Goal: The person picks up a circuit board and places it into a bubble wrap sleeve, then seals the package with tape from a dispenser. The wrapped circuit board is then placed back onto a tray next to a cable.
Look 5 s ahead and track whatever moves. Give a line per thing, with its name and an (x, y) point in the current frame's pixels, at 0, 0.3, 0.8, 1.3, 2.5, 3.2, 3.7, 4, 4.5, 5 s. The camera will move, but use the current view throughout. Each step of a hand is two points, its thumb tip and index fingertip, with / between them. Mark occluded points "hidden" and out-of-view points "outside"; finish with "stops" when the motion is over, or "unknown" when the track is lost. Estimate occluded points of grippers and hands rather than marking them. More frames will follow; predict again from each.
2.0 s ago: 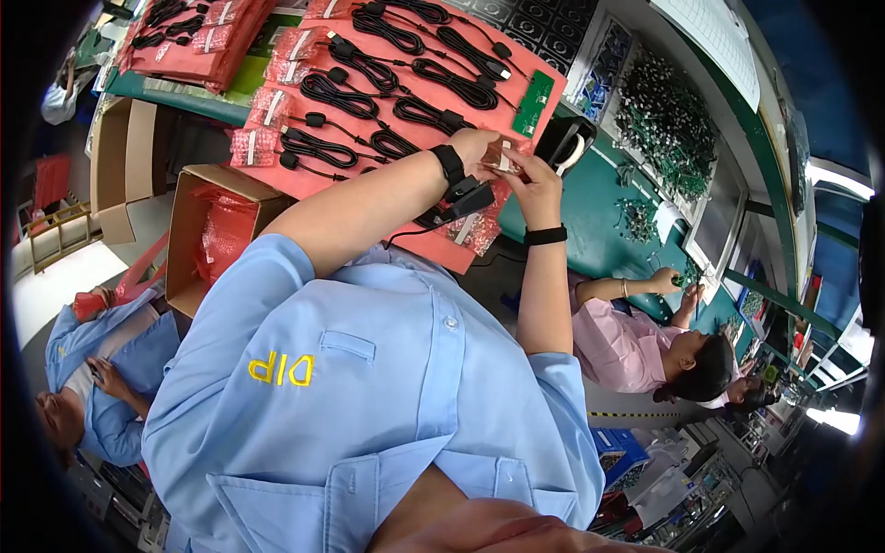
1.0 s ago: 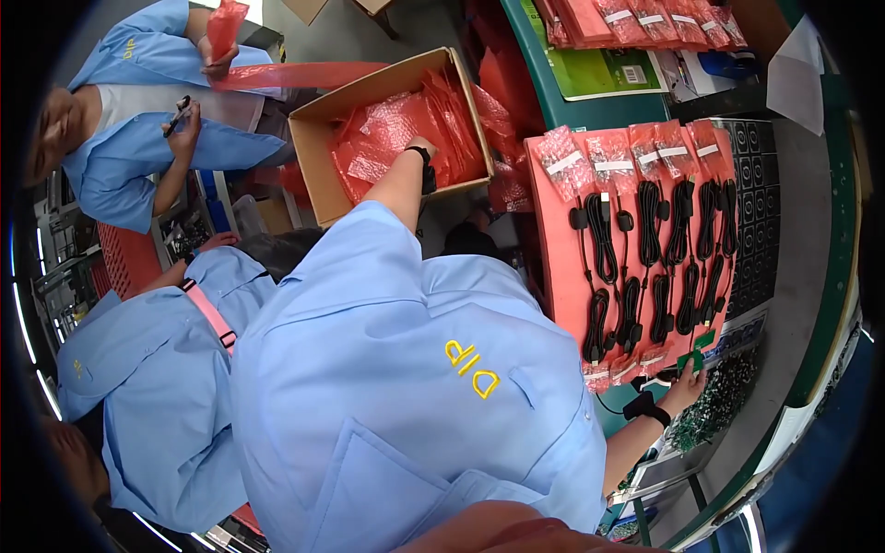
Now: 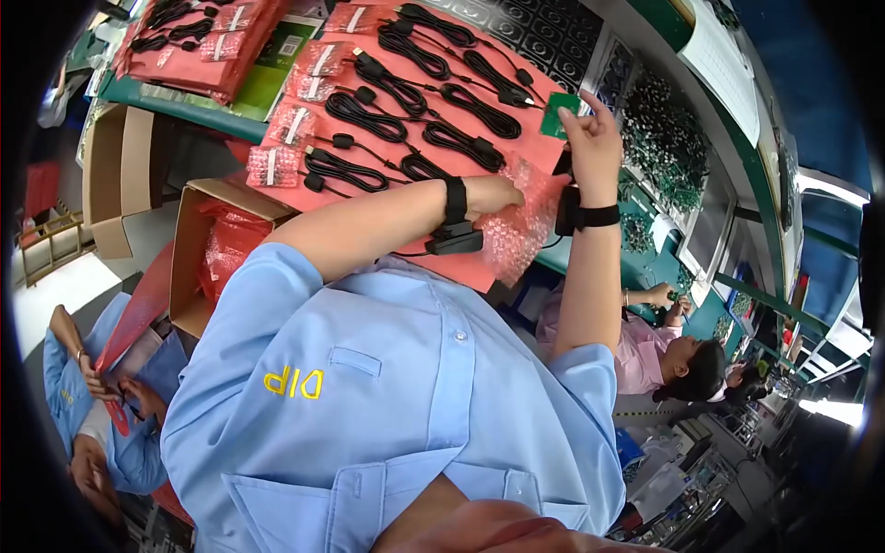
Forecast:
green circuit board: (560, 116) (563, 134) (556, 146) (555, 145) (553, 152) (561, 145) (557, 145) (557, 146) (559, 158) (539, 206)
pink bubble wrap sleeve: (520, 221) (543, 155) (553, 152) (558, 141) (555, 151) (565, 146) (561, 146) (560, 146) (560, 158) (539, 206)
strip of white tape: hidden hidden hidden hidden hidden (573, 192) (596, 169) (582, 164) (560, 157) (542, 208)
left hand: (519, 206)/(530, 203) (532, 127)/(546, 136) (544, 141)/(558, 149) (537, 141)/(550, 149) (544, 136)/(555, 146) (544, 132)/(547, 139) (545, 140)/(552, 141) (546, 141)/(551, 142) (545, 129)/(551, 141) (460, 171)/(471, 163)
right hand: (564, 111)/(579, 96) (557, 135)/(572, 119) (550, 154)/(566, 132) (546, 166)/(556, 152) (562, 174)/(552, 160) (564, 205)/(556, 204) (576, 173)/(579, 161) (544, 152)/(558, 146) (554, 167)/(565, 151) (611, 140)/(617, 135)

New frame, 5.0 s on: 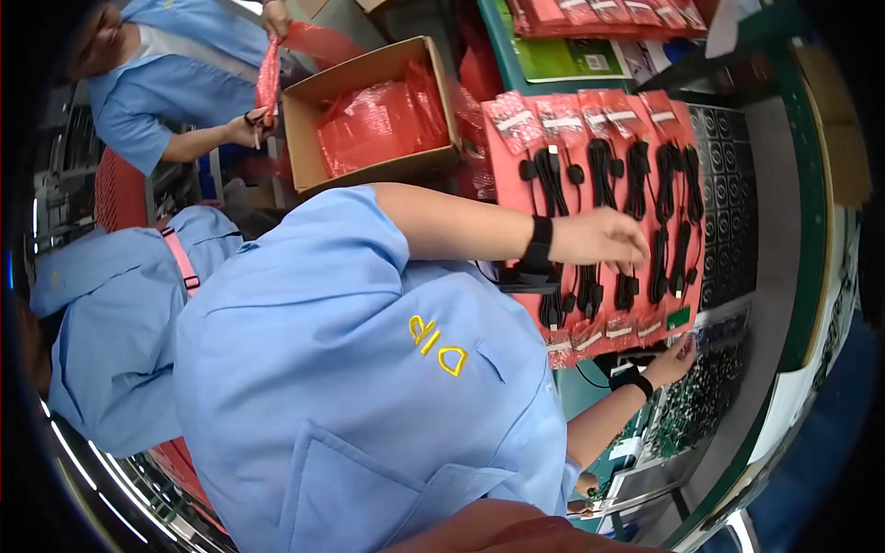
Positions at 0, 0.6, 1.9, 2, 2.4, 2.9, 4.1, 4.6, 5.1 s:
green circuit board: (678, 318) hidden (709, 325) (706, 333) (695, 286) (686, 288) (679, 277) (676, 280) (663, 277)
pink bubble wrap sleeve: hidden hidden (624, 343) (614, 361) (646, 291) (652, 294) (661, 279) (674, 273) (659, 273)
left hand: (638, 256)/(642, 258) (389, 141)/(379, 134) (648, 349)/(667, 349) (642, 359)/(656, 356) (673, 271)/(672, 279) (678, 277)/(681, 285) (689, 274)/(686, 284) (693, 272)/(692, 282) (680, 273)/(678, 281)
right hand: (688, 335)/(691, 337) (686, 309)/(693, 320) (724, 322)/(732, 318) (720, 326)/(729, 321) (701, 282)/(709, 280) (696, 288)/(701, 284) (692, 310)/(709, 305) (680, 284)/(689, 284) (681, 290)/(691, 279)

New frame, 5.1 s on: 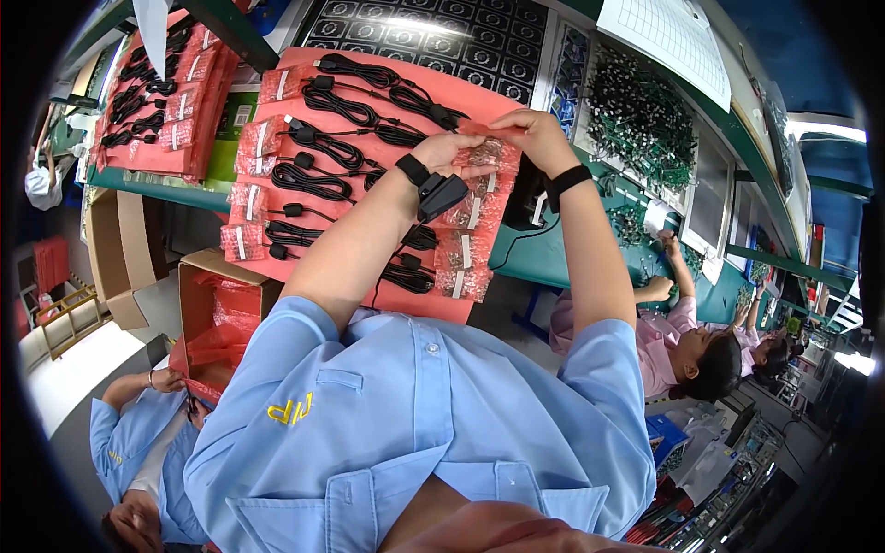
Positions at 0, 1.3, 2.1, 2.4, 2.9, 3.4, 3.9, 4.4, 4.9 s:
bubble-wrapped circuit board: (470, 212) (470, 212) (470, 212) (470, 212) (470, 212) (470, 212) (496, 232) (495, 246) (263, 252)
green circuit board: (483, 180) (483, 180) (483, 180) (483, 180) (483, 180) (483, 180) (514, 194) (511, 184) (266, 168)
green circuit board: (483, 151) (480, 130) (485, 138) (498, 134) (511, 156) (519, 158) (524, 148) (515, 129) (262, 112)
pink bubble wrap sleeve: (483, 180) (483, 180) (483, 180) (483, 180) (483, 180) (483, 180) (514, 194) (516, 185) (268, 167)
pink bubble wrap sleeve: (485, 145) (483, 130) (491, 134) (500, 134) (511, 156) (520, 157) (528, 148) (518, 129) (264, 110)
pink foam tray of cables: (371, 169) (371, 169) (371, 169) (371, 169) (371, 169) (386, 202) (389, 211) (372, 245) (206, 272)
strip of white tape: (492, 181) (492, 181) (492, 181) (492, 181) (492, 181) (492, 181) (518, 194) (518, 185) (264, 172)
strip of white tape: hidden (529, 205) (508, 159) (496, 136) (513, 157) (521, 159) (527, 150) (518, 135) (248, 126)
left hand: (480, 134)/(492, 137) (485, 125)/(491, 128) (487, 128)/(492, 135) (499, 113)/(506, 124) (506, 145)/(508, 147) (247, 185)/(241, 187) (271, 190)/(255, 189) (241, 227)/(229, 228) (119, 278)/(116, 281)
right hand: (502, 139)/(496, 120) (532, 225)/(531, 225) (491, 146)/(510, 145) (493, 154)/(514, 158) (520, 201)/(545, 172) (509, 232)/(510, 220) (507, 245)/(512, 212) (513, 251)/(516, 207) (293, 237)/(287, 191)

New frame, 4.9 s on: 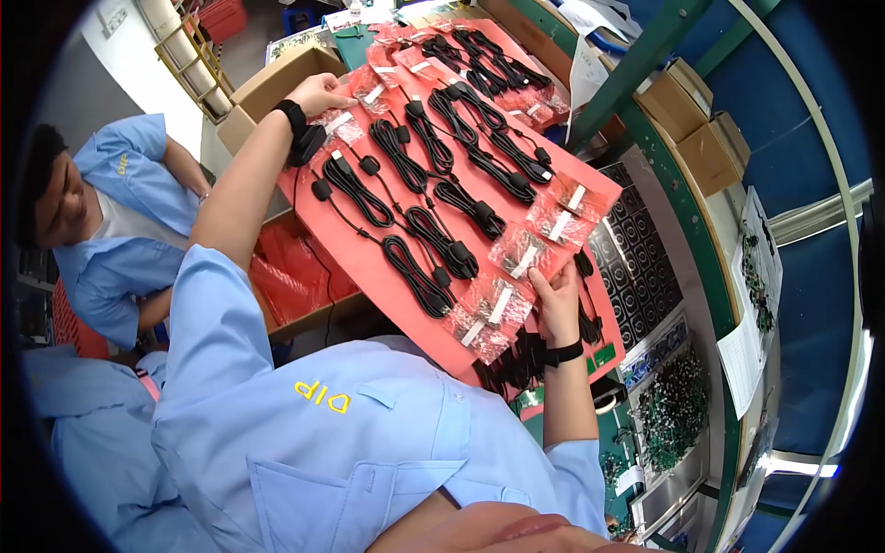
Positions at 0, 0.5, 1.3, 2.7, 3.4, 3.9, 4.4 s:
bubble-wrapped circuit board: (523, 257) (481, 80) (508, 98) stops
green circuit board: (556, 224) (511, 78) (545, 99) stops
green circuit board: (574, 196) (527, 70) (564, 91) (564, 91) (564, 91) hidden hidden
pink bubble wrap sleeve: (559, 225) (513, 79) (545, 99) stops
pink bubble wrap sleeve: (577, 198) (528, 71) (564, 91) (564, 91) (564, 91) hidden hidden
pink bubble wrap sleeve: hidden hidden hidden hidden hidden (518, 326) (582, 482)
pink foam tray of cables: (442, 207) (428, 62) (471, 68) stops
strip of white tape: (559, 225) (513, 76) (544, 97) (544, 97) (544, 97) hidden hidden
strip of white tape: (577, 198) (526, 63) (553, 78) hidden hidden hidden hidden
left hand: (355, 101)/(342, 96) outside outside (372, 269)/(358, 263) (338, 228)/(334, 226) (507, 324)/(502, 308) (569, 411)/(579, 402)
right hand: (536, 271)/(551, 247) (491, 98)/(506, 92) (530, 116)/(533, 120) (557, 382)/(563, 360) (521, 337)/(532, 316) (503, 338)/(524, 304) (598, 484)/(609, 470)

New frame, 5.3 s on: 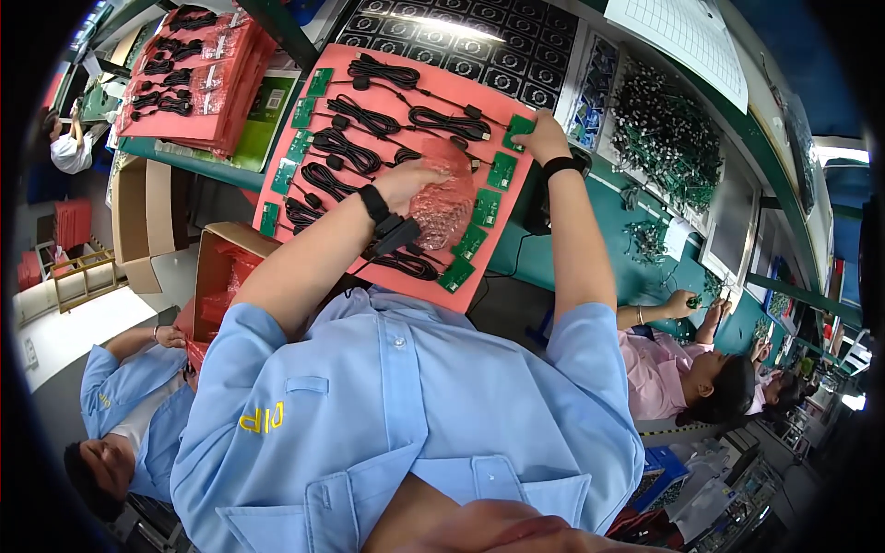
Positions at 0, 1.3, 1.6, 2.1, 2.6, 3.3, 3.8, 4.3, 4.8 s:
green circuit board: (520, 133) (498, 139) (498, 147) (499, 145) (494, 141) (506, 124) (502, 124) (506, 125) (531, 134)
pink bubble wrap sleeve: (442, 196) (496, 155) (501, 136) (499, 140) (495, 140) (508, 124) (505, 124) (510, 123) (531, 134)
strip of white tape: hidden hidden hidden hidden hidden (557, 192) (553, 199) (540, 165) (527, 133)
left hand: (447, 176)/(458, 174) (495, 130)/(504, 138) (494, 133)/(508, 141) (494, 126)/(507, 134) (489, 113)/(506, 125) (506, 112)/(514, 117) (502, 116)/(509, 118) (504, 110)/(509, 117) (507, 110)/(521, 126)
right hand: (515, 130)/(532, 112) (534, 137)/(534, 114) (504, 148)/(505, 138) (507, 133)/(522, 130) (515, 141)/(506, 127) (557, 198)/(548, 200) (551, 212)/(549, 208) (508, 132)/(532, 125) (517, 144)/(531, 137)

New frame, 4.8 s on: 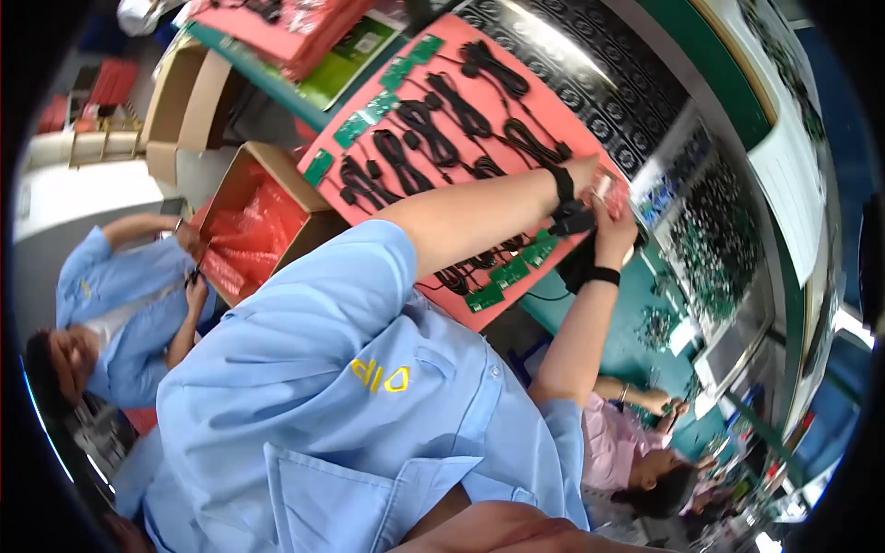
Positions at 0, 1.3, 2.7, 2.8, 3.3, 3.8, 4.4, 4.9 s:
green circuit board: (569, 210) (569, 210) (565, 211) (565, 211) (566, 210) (565, 219) (566, 244) (561, 207)
pink bubble wrap sleeve: hidden hidden (546, 230) (548, 228) (565, 201) (565, 211) (567, 243) (562, 209)
left hand: (593, 156)/(598, 176) (266, 218)/(272, 224) (552, 197)/(565, 206) (556, 194)/(567, 207) (559, 199)/(567, 212) (557, 212)/(563, 221) (574, 221)/(578, 238) (554, 197)/(560, 204)
right hand: (590, 193)/(604, 191) (575, 212)/(581, 200) (576, 207)/(586, 199) (576, 210)/(587, 201) (564, 222)/(570, 218) (575, 201)/(586, 193) (580, 254)/(574, 240) (597, 262)/(587, 260)

